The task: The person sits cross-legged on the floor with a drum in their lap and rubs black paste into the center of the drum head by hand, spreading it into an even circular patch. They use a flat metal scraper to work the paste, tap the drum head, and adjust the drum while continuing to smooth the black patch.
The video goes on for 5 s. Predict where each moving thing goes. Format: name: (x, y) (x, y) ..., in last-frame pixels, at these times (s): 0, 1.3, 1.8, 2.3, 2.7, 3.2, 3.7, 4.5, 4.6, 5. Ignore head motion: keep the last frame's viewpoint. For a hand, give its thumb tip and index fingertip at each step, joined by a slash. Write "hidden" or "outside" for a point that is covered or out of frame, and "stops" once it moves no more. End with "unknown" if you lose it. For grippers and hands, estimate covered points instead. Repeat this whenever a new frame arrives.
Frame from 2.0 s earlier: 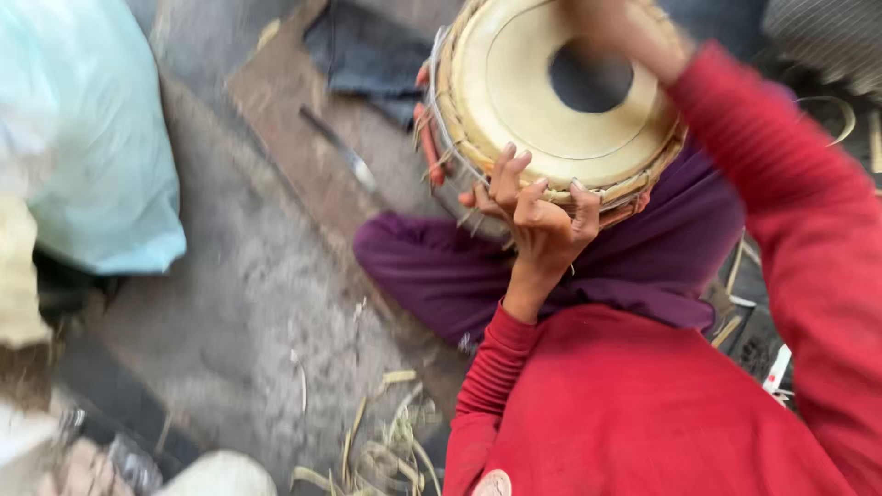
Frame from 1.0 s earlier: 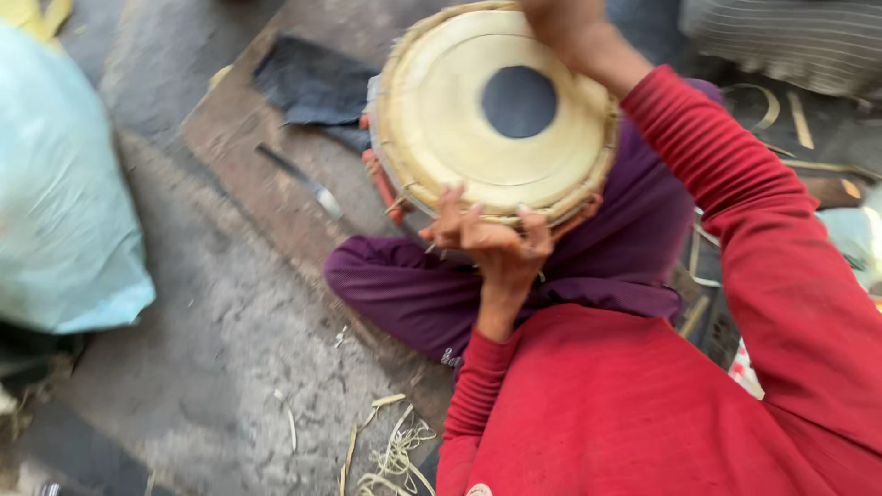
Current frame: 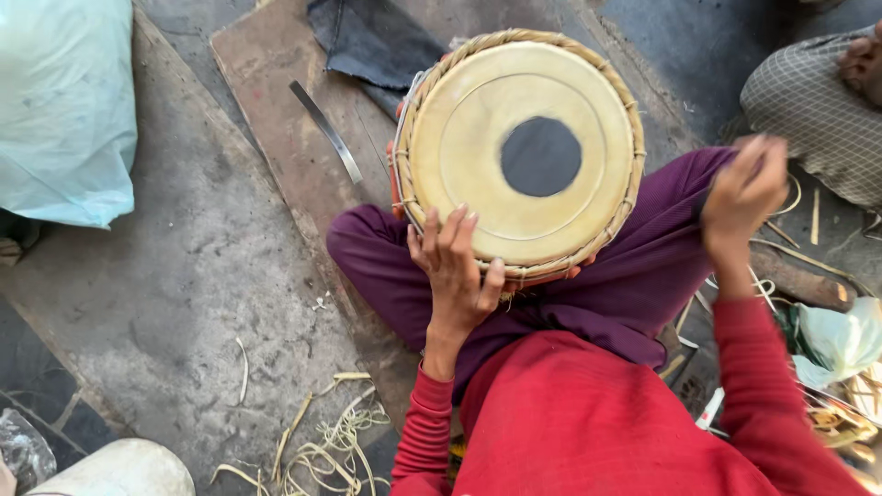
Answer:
laced hand drum with cream head and black patch: (518, 158) (516, 159) (477, 135) (458, 146) (457, 142) (466, 142) (467, 136) (467, 129) (485, 134) (497, 135)
left hand: (496, 260)/(470, 220) (566, 216)/(559, 206) (512, 120)/(504, 125) (402, 65)/(398, 74) (432, 85)/(428, 94) (451, 88)/(447, 97) (499, 25)/(493, 37) (538, 56)/(530, 66) unknown
right hand: (756, 134)/(741, 149) (637, 194)/(633, 145) (580, 170)/(592, 135) (524, 162)/(538, 117) (536, 156)/(556, 113) (542, 162)/(558, 120) (554, 158)/(572, 133) (594, 150)/(601, 134) (604, 147)/(609, 132) (615, 152)/(613, 140)

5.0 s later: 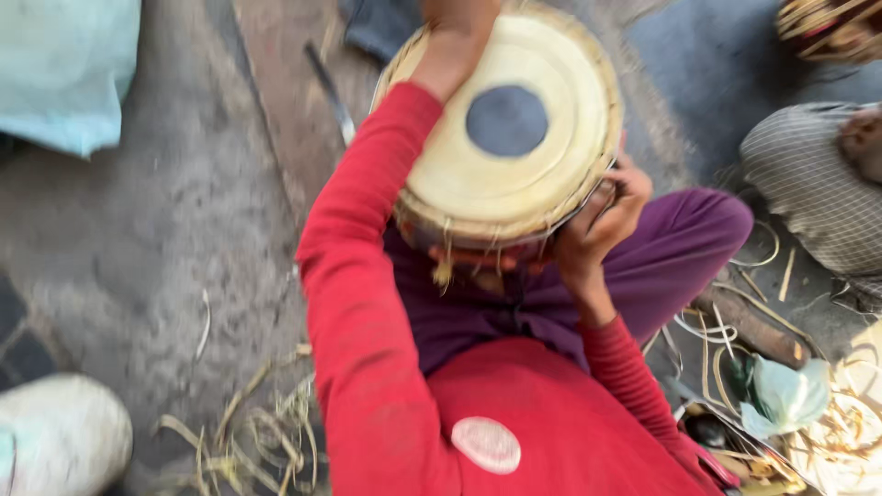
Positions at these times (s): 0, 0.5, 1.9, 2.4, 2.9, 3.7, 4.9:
laced hand drum with cream head and black patch: (499, 135) (485, 126) (486, 132) (477, 136) (476, 146) (453, 135) (484, 137)
left hand: (523, 2)/(517, 17) (548, 59)/(540, 72) (525, 76)/(520, 80) (486, 77)/(483, 79) (434, 69)/(433, 70) (473, 107)/(467, 108) (442, 60)/(441, 56)
right hand: (608, 172)/(608, 159) (608, 168)/(608, 158) (598, 175)/(609, 157) (582, 174)/(600, 158) (575, 189)/(578, 147) (549, 185)/(554, 149) (578, 181)/(577, 138)

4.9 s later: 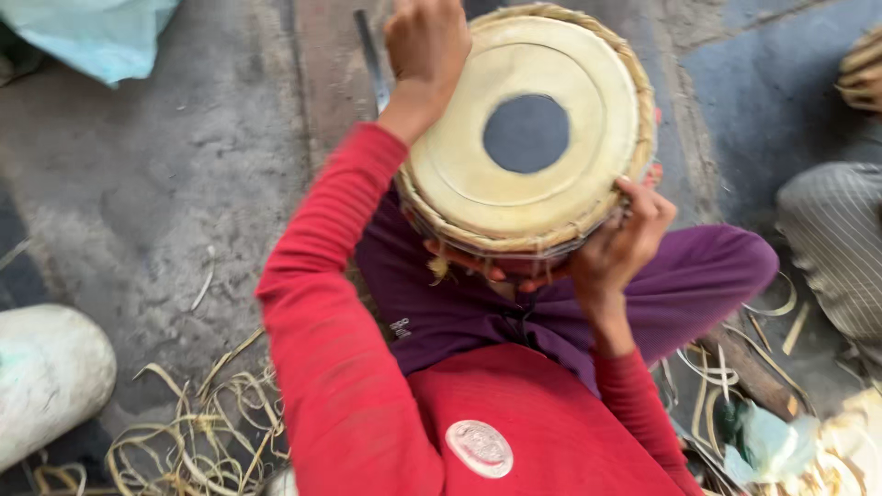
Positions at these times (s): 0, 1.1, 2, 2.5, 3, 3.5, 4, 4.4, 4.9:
laced hand drum with cream head and black patch: (526, 141) (502, 119) (527, 140) (518, 124) (536, 137) (564, 172) (567, 176) (596, 171) (630, 149)
left hand: (494, 53)/(494, 50) (541, 57)/(548, 53) (540, 30)/(542, 29) (569, 65)/(568, 64) outside (571, 196)/(550, 206) (514, 242)/(473, 206) (543, 246)/(544, 205) (588, 239)/(576, 192)
right hand: (614, 203)/(624, 160) (594, 186)/(597, 159) (605, 212)/(607, 213) (615, 199)/(617, 200) (639, 216)/(638, 228) (667, 245)/(690, 251) (637, 203)/(672, 190) unknown

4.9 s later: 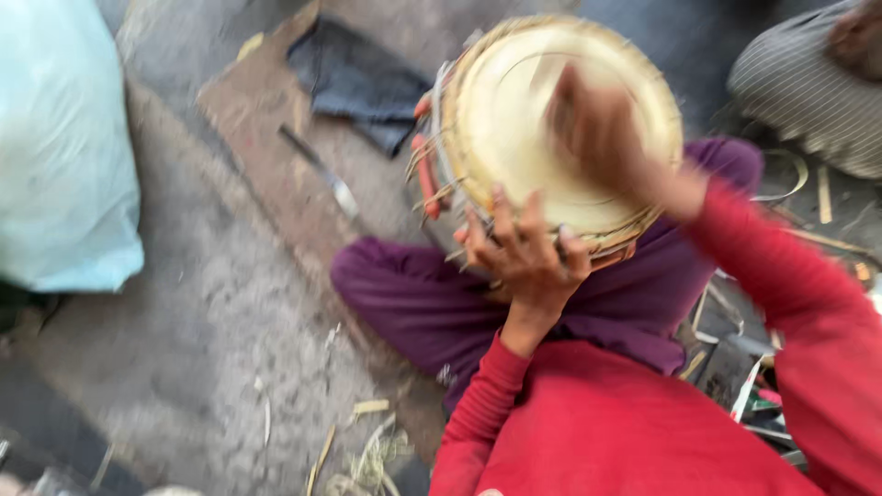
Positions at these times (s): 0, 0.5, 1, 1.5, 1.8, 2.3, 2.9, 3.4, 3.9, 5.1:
laced hand drum with cream head and black patch: (551, 138) (550, 148) (546, 149) (549, 155) (554, 143) (543, 149) (543, 157) (543, 146) (542, 157) (527, 176)
left hand: (558, 232)/(525, 197) (555, 239)/(524, 202) (547, 245)/(517, 205) (545, 234)/(501, 205) (544, 229)/(501, 199) (533, 236)/(489, 209) (534, 235)/(493, 208) (542, 241)/(498, 220) (536, 238)/(514, 193) (484, 265)/(479, 216)
right hand: (547, 118)/(560, 80) (549, 110)/(562, 78) (542, 115)/(556, 87) (552, 89)/(570, 65) (525, 130)/(535, 107) unknown

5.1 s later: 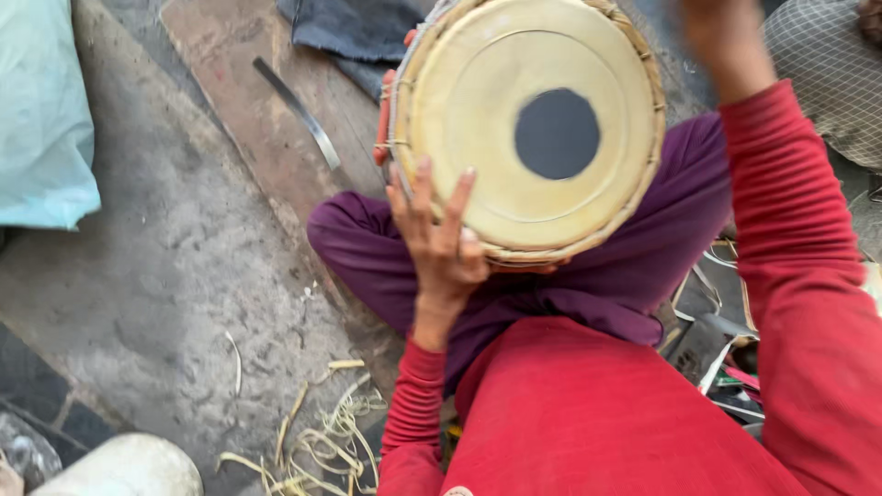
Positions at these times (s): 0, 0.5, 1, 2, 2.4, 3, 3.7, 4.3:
laced hand drum with cream head and black patch: (526, 130) (501, 140) (496, 136) (430, 118) (446, 123) (442, 118) (443, 119) (430, 124)
smooth black rubbing stone: hidden (611, 126) (514, 190) hidden hidden hidden hidden hidden
left hand: (473, 224)/(471, 171) (457, 230)/(442, 187) (521, 175)/(499, 157) (410, 19)/(400, 5) outside (339, 14)/outside (359, 38)/(340, 2) (351, 48)/(335, 22)

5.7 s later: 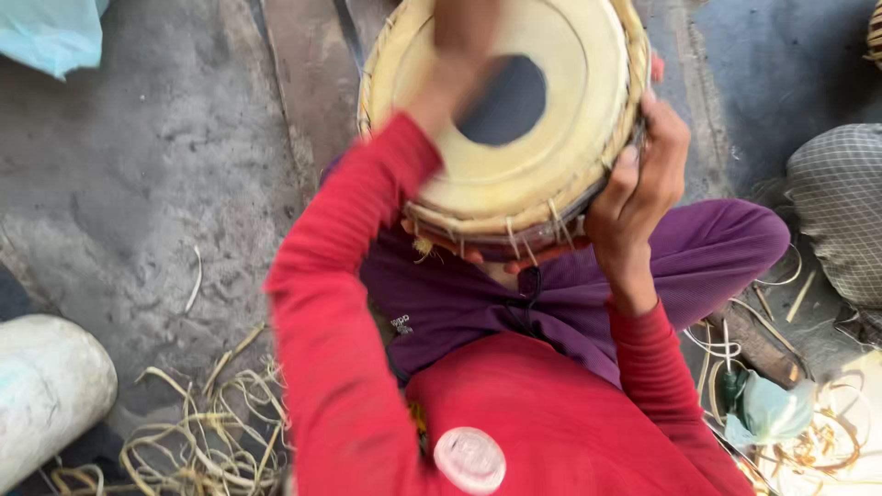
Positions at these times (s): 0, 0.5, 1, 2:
laced hand drum with cream head and black patch: (504, 117) (531, 104) (557, 139) (578, 158)
right hand: (633, 137)/(644, 95) (671, 143)/(672, 111) (699, 194)/(712, 156) (679, 168)/(598, 164)

